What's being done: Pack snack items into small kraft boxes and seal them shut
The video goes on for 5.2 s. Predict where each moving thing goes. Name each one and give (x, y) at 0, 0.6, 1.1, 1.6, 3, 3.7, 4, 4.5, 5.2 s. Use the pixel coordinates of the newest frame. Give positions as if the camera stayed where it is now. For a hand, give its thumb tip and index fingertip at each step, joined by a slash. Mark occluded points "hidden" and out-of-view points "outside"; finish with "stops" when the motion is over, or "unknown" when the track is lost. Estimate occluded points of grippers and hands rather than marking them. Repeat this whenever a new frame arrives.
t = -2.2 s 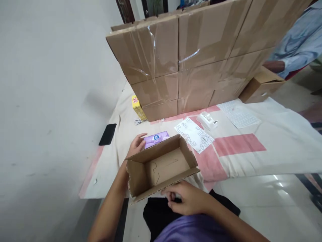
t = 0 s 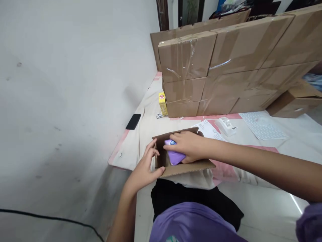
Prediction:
small kraft cardboard box: (182, 156) (181, 150) (181, 150) (185, 150) (183, 147) (186, 137) stops
purple soft packet: (175, 152) (182, 149) (182, 149) hidden hidden hidden hidden hidden hidden
left hand: (163, 167)/(161, 157) (151, 159)/(166, 152) (158, 152)/(153, 139) (162, 152)/(163, 154) (185, 160)/(185, 144) (183, 154)/(185, 140) (185, 152)/(186, 136) (190, 151)/(189, 135) (188, 152)/(185, 138)
right hand: (182, 161)/(165, 148) (203, 145)/(193, 141) (202, 152)/(206, 140) (206, 147)/(203, 143) (209, 151)/(201, 146) (246, 132)/(236, 128) (239, 117)/(231, 126) (237, 118)/(232, 127) (233, 124)/(233, 127)

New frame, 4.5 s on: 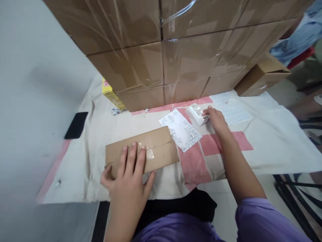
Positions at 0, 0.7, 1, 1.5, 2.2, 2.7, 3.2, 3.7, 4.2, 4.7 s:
left hand: (151, 166)/(146, 145) (149, 167)/(144, 147) (150, 166)/(144, 146) (154, 162)/(144, 142) (155, 160)/(145, 139) (156, 159)/(145, 138) stops
right hand: (209, 104)/(204, 115) (205, 112)/(205, 115) (203, 113)/(204, 115) (206, 110)/(207, 116) (207, 113)/(213, 119) (208, 115)/(217, 119) (209, 116)/(222, 119) (210, 117)/(225, 121) (212, 120)/(224, 121) (213, 120)/(225, 121)

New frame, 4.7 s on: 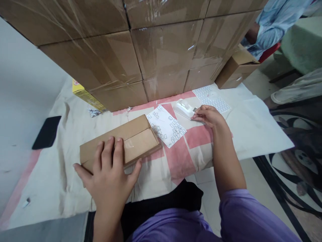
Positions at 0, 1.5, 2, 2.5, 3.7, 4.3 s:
small kraft cardboard box: (121, 143) (119, 128) (109, 130) stops
strip of clear tape: hidden (191, 116) (142, 139) (122, 160) (93, 103) (93, 103)
left hand: (139, 158)/(122, 137) (129, 142)/(117, 121) (138, 149)/(118, 130) (113, 173)/(114, 172) (82, 93)/(94, 95) (84, 91)/(94, 92)
right hand: (195, 113)/(206, 113) (187, 125)/(196, 125) (148, 153)/(139, 145) (124, 160)/(122, 148) (94, 106)/(99, 117) (99, 105)/(102, 116)

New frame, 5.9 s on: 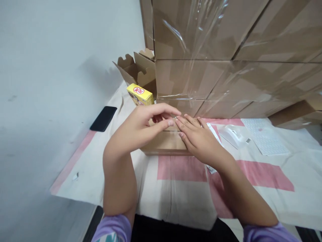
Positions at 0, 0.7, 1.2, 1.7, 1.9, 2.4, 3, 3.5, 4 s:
strip of clear tape: (174, 123) (180, 129) (179, 129) (179, 131) (181, 132) (185, 132) (180, 132) (178, 130) (178, 129)
left hand: (174, 120)/(182, 116) (181, 125)/(190, 122) (181, 125)/(188, 121) (180, 127)/(189, 117) (182, 126)/(190, 116) (189, 127)/(193, 117) (180, 130)/(189, 117) (180, 130)/(181, 114) (178, 122)/(179, 121)
right hand: (181, 133)/(173, 122) (179, 137)/(173, 123) (185, 140)/(173, 123) (184, 140)/(175, 122) (184, 140)/(175, 121) (183, 141)/(174, 119) (184, 139)/(175, 127) (184, 139)/(176, 116) (183, 139)/(177, 113)

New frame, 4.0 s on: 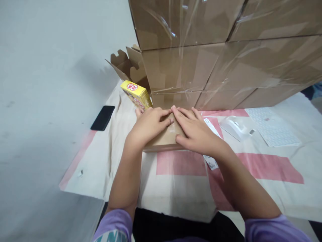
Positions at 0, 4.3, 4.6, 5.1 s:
small kraft cardboard box: (166, 134) (158, 130) stops
white sheet with scattered labels: (211, 143) (210, 144) (212, 143) (213, 136)
left hand: (172, 117)/(174, 116) (258, 180)/(246, 179) (226, 162)/(217, 155) (217, 156)/(216, 153)
right hand: (178, 134)/(171, 108) (217, 136)/(215, 133) (213, 141)/(213, 140) (214, 139)/(214, 138)

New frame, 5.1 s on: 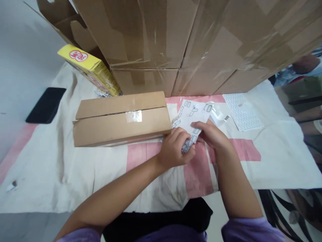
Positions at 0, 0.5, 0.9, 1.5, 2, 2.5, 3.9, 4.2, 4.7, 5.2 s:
white sheet with scattered labels: (190, 122) (183, 123) (182, 122) (181, 117) (183, 124) (182, 123) (183, 120) (184, 119) (184, 119) (182, 117)
left hand: (192, 145)/(191, 141) (191, 138)/(187, 136) (189, 137)/(182, 139) (190, 138)/(185, 137) (186, 135)/(188, 136) (188, 135)/(190, 133) (186, 134)/(187, 135) (186, 133)/(186, 134) (184, 131)/(185, 133) (188, 136)/(190, 120)
right hand: (190, 126)/(191, 126) (190, 136)/(183, 123) (189, 133)/(180, 120) (189, 133)/(181, 121) (192, 131)/(183, 117) (192, 132)/(182, 119) unknown

